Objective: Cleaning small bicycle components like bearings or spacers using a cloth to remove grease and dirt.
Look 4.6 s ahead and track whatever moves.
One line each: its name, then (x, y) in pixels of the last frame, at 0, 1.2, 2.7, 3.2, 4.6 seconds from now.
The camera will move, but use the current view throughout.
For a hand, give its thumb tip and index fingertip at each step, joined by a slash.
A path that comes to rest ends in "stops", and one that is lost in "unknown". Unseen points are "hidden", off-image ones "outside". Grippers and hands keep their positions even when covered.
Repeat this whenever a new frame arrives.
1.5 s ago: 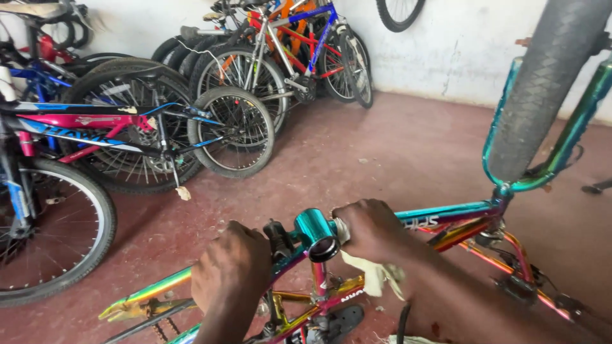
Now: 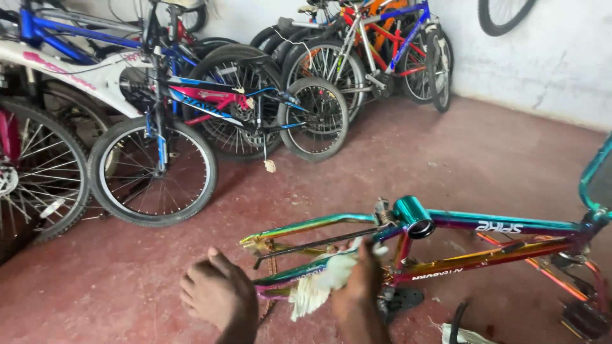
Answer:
pale cleaning rag: (323, 279) (488, 339) (433, 280) (426, 238) outside
left hand: (215, 246)/(217, 263) (415, 274)/(430, 310) (365, 237)/(341, 231) (366, 238)/(342, 233) outside
right hand: (364, 234)/(356, 238) (436, 340)/(434, 315) (419, 232)/(431, 241) (406, 230)/(415, 230) (494, 343)/outside

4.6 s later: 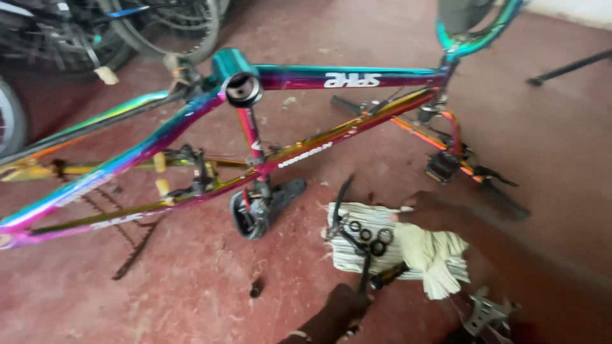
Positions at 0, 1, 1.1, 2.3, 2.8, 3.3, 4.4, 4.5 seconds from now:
black one-piece crank with sprocket: (348, 239) (350, 227) (350, 226) (332, 237) (356, 238) (409, 227) (406, 218) (406, 218)
left hand: (375, 298)/(360, 302) (373, 260)/(374, 287) (371, 257)/(373, 287) (322, 267)/(321, 282) (306, 250)/(322, 272) (354, 247)/(369, 261) (375, 205)/(366, 216) (365, 205)/(362, 215)
right hand: (391, 218)/(407, 222) (370, 218)/(364, 226) (363, 215)/(362, 218) (400, 248)/(392, 249) (389, 204)/(377, 218) (445, 154)/(441, 178) (403, 171)/(418, 197) (405, 169)/(422, 197)

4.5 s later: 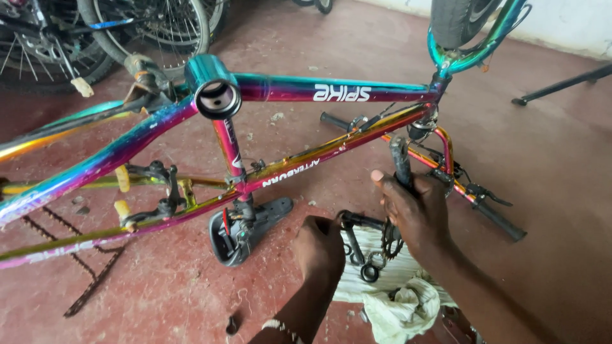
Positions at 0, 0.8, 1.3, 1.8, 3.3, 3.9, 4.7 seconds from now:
pale cleaning rag: (402, 312) (402, 312) (405, 305) (409, 299) hidden hidden hidden
black one-piece crank with sprocket: (381, 229) (411, 206) (386, 244) (337, 291) hidden hidden hidden
left hand: (337, 216)/(334, 227) (350, 215)/(372, 243) (390, 236)/(400, 230) (347, 296)/(367, 297) unknown
right hand: (379, 175)/(397, 205) (436, 146)/(445, 181) (432, 210)/(410, 240) (429, 295)/(430, 276) unknown

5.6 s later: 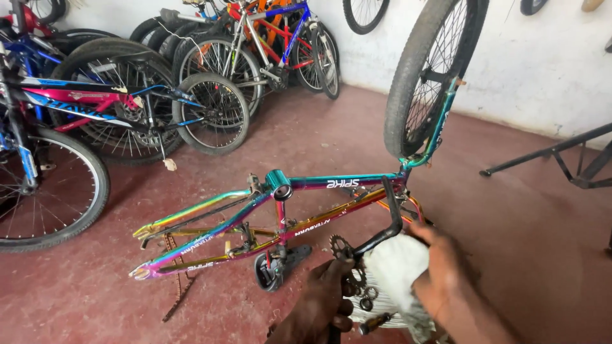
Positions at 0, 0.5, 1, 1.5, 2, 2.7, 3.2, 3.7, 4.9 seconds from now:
pale cleaning rag: (400, 272) (369, 265) (398, 262) (363, 289) (353, 255) (357, 281) (357, 266) (366, 275) (345, 254)
black one-piece crank with sprocket: (356, 254) (346, 236) (343, 227) (352, 233) (356, 242) (360, 239) (365, 244) (360, 243) (347, 248)
left hand: (347, 256)/(354, 270) (329, 223)/(338, 258) (320, 217)/(323, 257) (327, 224)/(345, 255) (332, 229)/(342, 274) (328, 223)/(340, 272) (334, 228)/(340, 283) (318, 224)/(338, 270) (332, 242)/(344, 259)
right hand: (413, 223)/(407, 222) (382, 249)/(387, 238) (410, 227)/(410, 224) (355, 248)/(362, 229) (346, 238)/(361, 249) (345, 238)/(359, 242) (352, 237)/(367, 247) (356, 246)/(368, 256) (349, 252)/(342, 234)

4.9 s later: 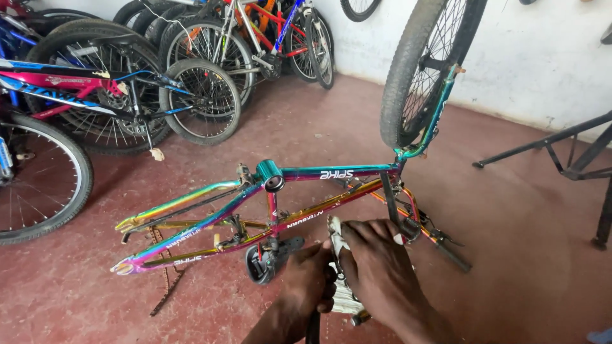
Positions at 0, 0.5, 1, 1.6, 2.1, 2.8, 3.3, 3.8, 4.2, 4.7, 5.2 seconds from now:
pale cleaning rag: (340, 250) (362, 283) (359, 275) (337, 247) (335, 306) (328, 253) (367, 208) (358, 249) (376, 229) (393, 245) (357, 253)
black one-piece crank with sprocket: (342, 244) (348, 243) (351, 243) (336, 243) (340, 251) (313, 238) (327, 209) (340, 218) (316, 214) (316, 212) (332, 213)
left hand: (327, 238)/(339, 256) (339, 243)/(350, 253) (346, 247)/(362, 252) (324, 239)/(333, 255) (329, 247)/(318, 272) (311, 235)/(303, 251) (315, 229)/(304, 241) (322, 232)/(319, 244) (297, 223)/(296, 234) (304, 224)/(302, 234) (306, 198)/(324, 239)
right hand: (345, 248)/(337, 229) (352, 233)/(357, 237) (360, 227)/(368, 227) (356, 248)/(336, 219) (333, 272)/(338, 264) (347, 263)/(333, 237) (369, 204)/(366, 204) (352, 222)/(353, 230) (408, 201)/(407, 188) (391, 237)/(395, 226) (365, 205)/(355, 212)

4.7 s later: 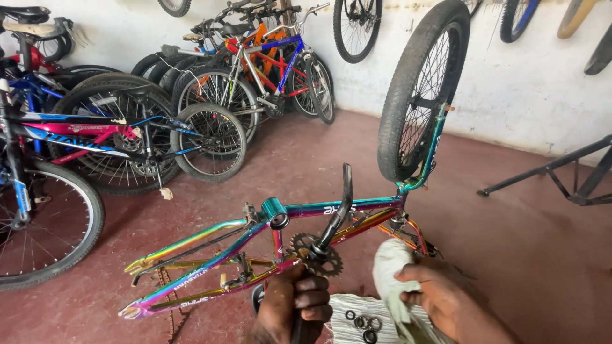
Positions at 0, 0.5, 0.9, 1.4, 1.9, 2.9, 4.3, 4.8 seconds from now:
pale cleaning rag: (397, 282) (359, 292) (367, 324) (398, 264) (374, 327) (356, 323) (373, 296) (336, 273)
black one-piece crank with sprocket: (318, 250) (332, 252) (348, 268) (350, 274) (357, 284) (338, 265) (351, 281) (340, 283)
left hand: (307, 263)/(305, 273) (307, 237)/(326, 278) (334, 262)/(348, 297) (329, 263)/(367, 297) (341, 278)/(351, 316) (314, 249)/(339, 285) (329, 263)/(365, 312) (327, 277)/(348, 323)
right hand: (394, 273)/(397, 262) (364, 242)/(355, 250) (366, 256)/(360, 283) (370, 253)/(364, 259) (386, 259)/(375, 278) (339, 281)/(336, 287) (383, 235)/(381, 252) (330, 268)/(334, 262)

